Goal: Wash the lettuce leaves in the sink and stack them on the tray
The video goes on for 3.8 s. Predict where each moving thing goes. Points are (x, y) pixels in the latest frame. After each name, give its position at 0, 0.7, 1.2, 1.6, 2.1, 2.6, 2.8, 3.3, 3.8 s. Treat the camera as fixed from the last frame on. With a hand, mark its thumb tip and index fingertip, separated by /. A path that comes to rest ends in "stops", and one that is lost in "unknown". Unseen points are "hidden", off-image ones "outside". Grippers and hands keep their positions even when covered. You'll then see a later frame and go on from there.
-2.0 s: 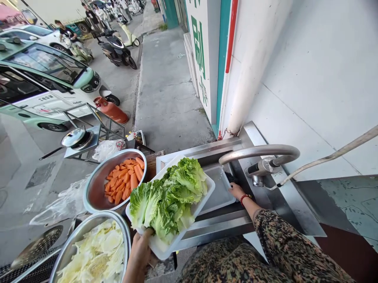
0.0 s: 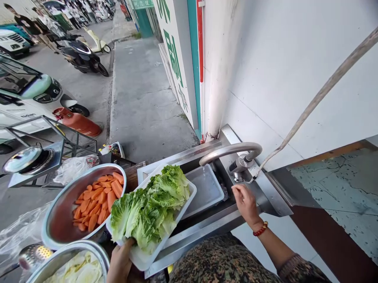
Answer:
thin metal faucet lever: (240, 182) (239, 176) (239, 173) (237, 173) stops
right hand: (235, 190)/(232, 188) (232, 185)/(228, 182) (231, 181)/(229, 180) (229, 183)/(226, 181) (227, 183)/(226, 184) stops

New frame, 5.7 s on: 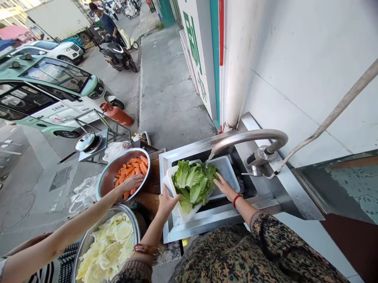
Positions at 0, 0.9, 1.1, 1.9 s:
deep white plastic tray: hidden (181, 186) (179, 185) (172, 189)
pile of green lettuce leaves: (194, 182) (202, 180) (202, 181) (204, 177)
right hand: (213, 179)/(215, 173) (212, 192)/(221, 176) (214, 189)/(216, 176) (220, 189)/(211, 180)

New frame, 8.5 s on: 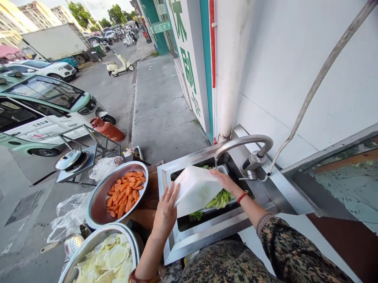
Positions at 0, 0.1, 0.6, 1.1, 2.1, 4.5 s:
deep white plastic tray: (197, 190) (195, 189) (192, 193) (195, 186) (178, 186) (177, 188)
left hand: (173, 204)/(177, 186) (174, 202)/(179, 183) (170, 202)/(172, 186) (174, 200)/(169, 192) (161, 194)/(158, 182) (132, 201)/(140, 197)
right hand: (216, 172)/(209, 171) (209, 172)/(200, 168) (214, 171)/(209, 171) (221, 183)/(220, 178) (206, 205)/(204, 205) unknown

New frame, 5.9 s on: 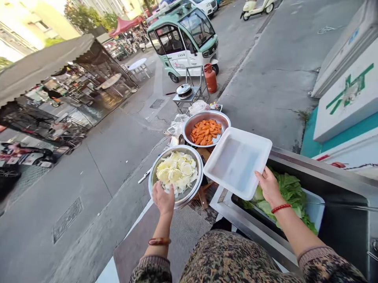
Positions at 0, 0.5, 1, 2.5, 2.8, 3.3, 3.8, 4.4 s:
deep white plastic tray: (238, 162) (238, 157) (234, 157) (231, 149) stops
steel bowl of pale sliced vegetables: (176, 175) hidden hidden (184, 163) stops
small green lettuce leaf: hidden hidden hidden (326, 196) (323, 199) (314, 200) (325, 201) (318, 189)
right hand: (255, 171)/(258, 164) (251, 169)/(254, 162) (251, 168)/(258, 162) (336, 207)/(329, 205) (335, 213)/(325, 213) (334, 214)/(324, 207) (337, 202)/(333, 199) (326, 191)/(316, 191)

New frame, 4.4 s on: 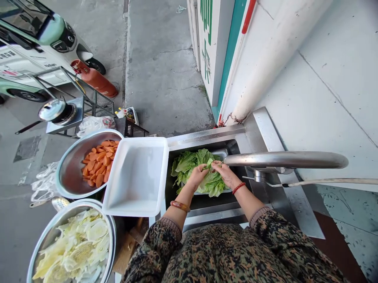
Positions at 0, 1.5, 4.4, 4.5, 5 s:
small green lettuce leaf: (210, 165) (214, 166) (153, 172) stops
left hand: (212, 168)/(212, 169) (214, 171)/(210, 167) (219, 170)/(212, 169) (216, 167)/(210, 169) (211, 162)/(206, 162)
right hand: (212, 165)/(211, 166) (220, 162)/(222, 159) (218, 176)/(218, 178) (221, 177)/(219, 179) (230, 176)/(225, 175)

